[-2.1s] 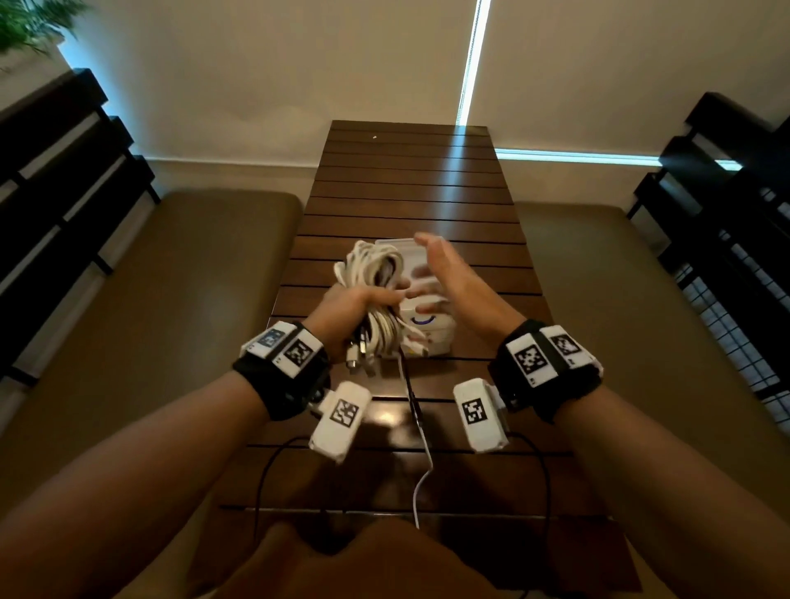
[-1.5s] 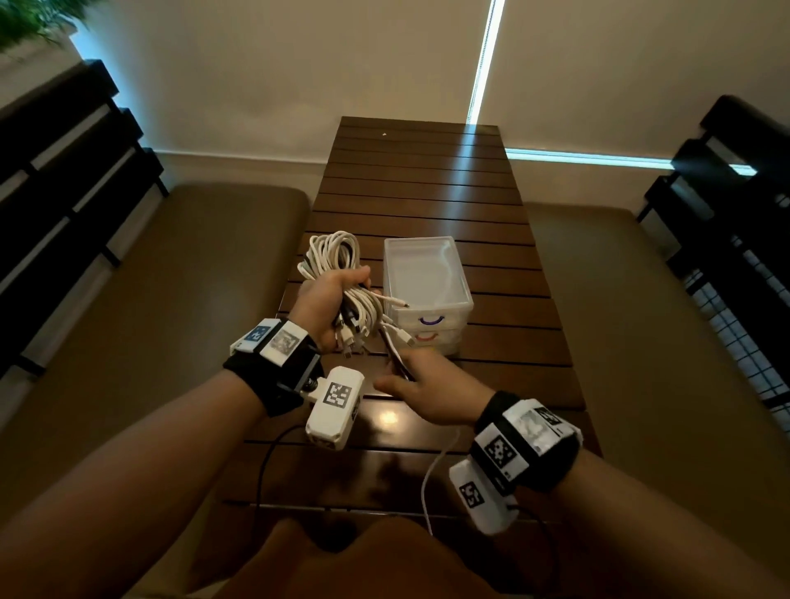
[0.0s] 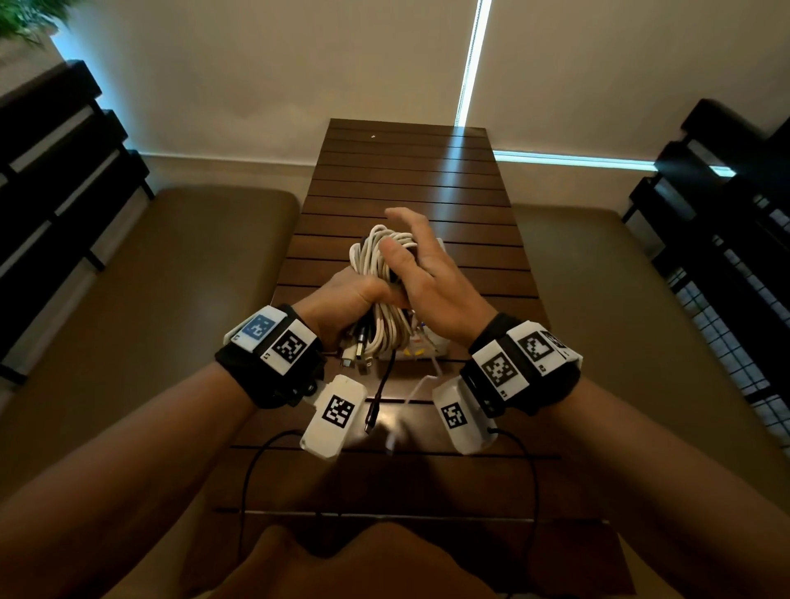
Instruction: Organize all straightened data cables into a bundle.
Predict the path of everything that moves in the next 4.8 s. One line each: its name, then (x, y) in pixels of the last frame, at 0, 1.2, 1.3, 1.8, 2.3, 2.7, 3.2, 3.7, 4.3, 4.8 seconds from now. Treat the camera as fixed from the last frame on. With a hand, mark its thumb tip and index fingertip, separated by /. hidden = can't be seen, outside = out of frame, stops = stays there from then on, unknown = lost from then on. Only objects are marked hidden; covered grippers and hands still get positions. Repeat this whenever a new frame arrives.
bundle of white and black data cables: (383, 294) (325, 281) (335, 287) (374, 311) (375, 309) (386, 324) (374, 330) (373, 330) (376, 340) (393, 372)
left hand: (410, 305)/(421, 288) (347, 256)/(346, 272) (357, 265)/(354, 277) (402, 288)/(401, 316) (399, 303)/(416, 305) (410, 335)/(413, 322) (401, 329)/(412, 307) (396, 337)/(403, 316) (397, 357)/(400, 334) (415, 373)/(418, 362)
right hand: (386, 240)/(384, 210) (374, 369)/(388, 380) (374, 339)/(387, 349) (405, 295)/(392, 298) (381, 284)/(387, 277) (384, 299)/(423, 289) (414, 294)/(415, 306) (432, 281)/(417, 284) (410, 286)/(395, 305) (380, 308)/(402, 346)

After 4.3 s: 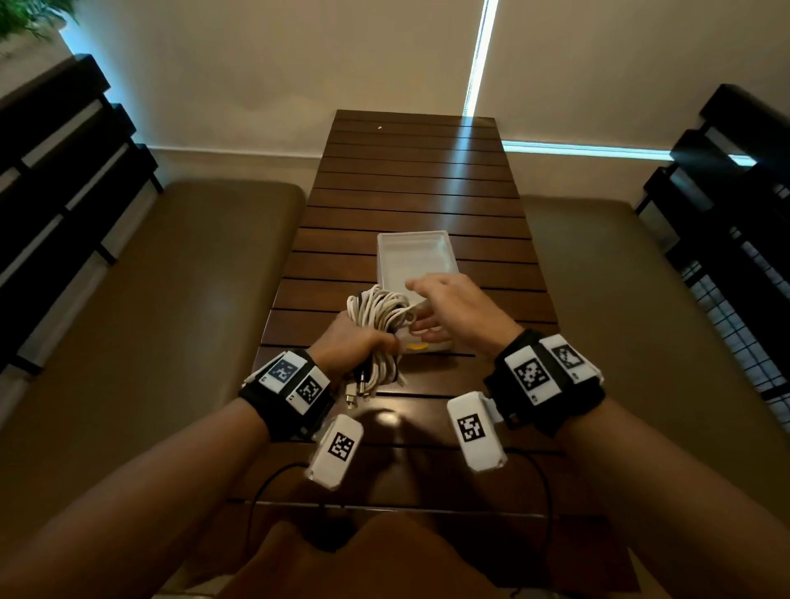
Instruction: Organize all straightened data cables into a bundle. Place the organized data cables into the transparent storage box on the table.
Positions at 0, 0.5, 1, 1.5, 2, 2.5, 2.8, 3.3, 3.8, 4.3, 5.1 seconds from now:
bundle of white and black data cables: (378, 333) (395, 365) (381, 348) (368, 357) (379, 352) (384, 355) (401, 354) (406, 367) (386, 389) (425, 406) (411, 401)
clear drawer with yellow handle: (421, 345) (421, 345) (421, 345) (421, 345) (402, 374) (386, 400) (405, 419) (411, 425) stops
left hand: (399, 351)/(403, 328) (418, 367)/(420, 356) (391, 382)/(392, 334) (376, 388)/(382, 318) (377, 379)/(377, 310) (394, 382)/(378, 311) (392, 378)/(391, 310) (399, 384)/(403, 315) (450, 421)/(462, 361) (429, 430)/(445, 354) (397, 398)/(393, 373)
right hand: (412, 280)/(397, 299) (382, 302)/(404, 340) (434, 300)/(440, 282) (399, 414)/(393, 402) (388, 409)/(390, 381) (389, 421)/(394, 399) (412, 441)/(407, 432) (439, 400)/(421, 400) (414, 444)/(401, 413) (411, 435)/(408, 399) (397, 433)/(431, 413)

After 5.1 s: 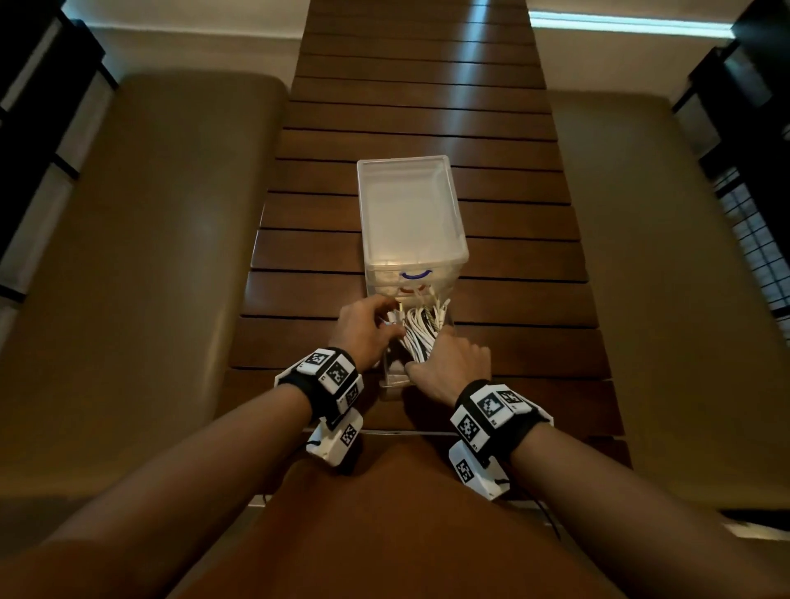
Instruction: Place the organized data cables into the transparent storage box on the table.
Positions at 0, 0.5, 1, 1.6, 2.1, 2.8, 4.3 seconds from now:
bundle of white and black data cables: (418, 329) (412, 329) (413, 324) (416, 342) (421, 341) (423, 346) (439, 339)
left hand: (403, 326)/(398, 299) (393, 329)/(386, 307) (404, 324)/(388, 298) (412, 340)/(410, 306) (411, 337)/(413, 311) (412, 335)/(431, 291) (439, 327)/(436, 321)
right hand: (404, 362)/(440, 340) (401, 361)/(426, 352) (388, 346)/(425, 332) (428, 341)/(434, 338) (436, 307)/(443, 295) (439, 320)/(439, 307) (444, 319)/(446, 298)

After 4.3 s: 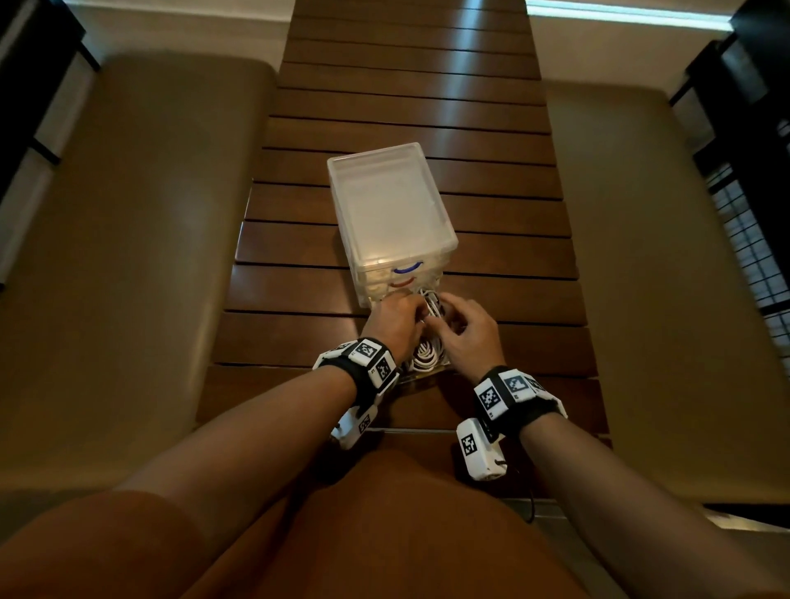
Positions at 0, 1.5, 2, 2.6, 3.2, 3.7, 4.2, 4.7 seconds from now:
bundle of white and black data cables: (426, 337) (398, 332) (392, 316) (394, 307) (399, 306) (393, 303) (405, 312) (399, 306)
transparent storage box with drawers: (391, 224) (391, 224) (388, 210) (388, 206) (388, 207) (391, 206) (389, 207) (394, 201)
clear drawer with yellow handle: (417, 346) (417, 346) (417, 346) (417, 346) (417, 346) (417, 346) (417, 346) (416, 282)
left hand: (426, 324)/(423, 318) (390, 297)/(376, 298) (385, 271)/(374, 210) (371, 248)/(378, 218) (370, 247)/(378, 217) (369, 245)/(379, 211) (398, 291)/(367, 258) (408, 282)/(375, 254)
right hand: (431, 317)/(434, 295) (379, 365)/(395, 299) (372, 345)/(383, 290) (379, 320)/(380, 284) (370, 332)/(375, 292) (380, 324)/(372, 295) (441, 308)/(437, 298) (422, 302)/(431, 256)

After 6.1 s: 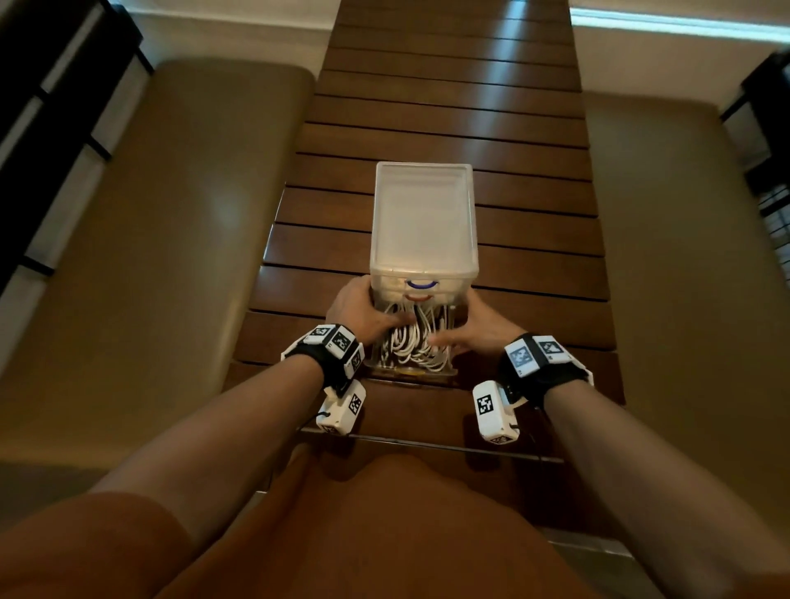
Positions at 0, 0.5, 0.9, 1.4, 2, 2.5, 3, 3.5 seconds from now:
bundle of white and black data cables: (413, 338) (419, 342) (419, 335) (419, 335) (415, 332) (419, 324) (418, 317) hidden
clear drawer with yellow handle: (415, 346) (414, 352) (419, 343) (418, 346) (415, 340) (419, 332) (419, 320) (410, 301)
left hand: (417, 319)/(396, 293) (413, 320)/(395, 292) (397, 352)/(395, 288) (395, 369)/(395, 291) (386, 350)/(390, 299) (392, 342)/(389, 293) (384, 325)/(385, 298) (373, 297)/(374, 286)
right hand: (430, 341)/(444, 288) (428, 382)/(457, 283) (438, 372)/(453, 283) (453, 334)/(453, 296) (433, 309)/(451, 288) (441, 350)/(452, 290) (438, 330)/(447, 296) (431, 306)/(447, 287)

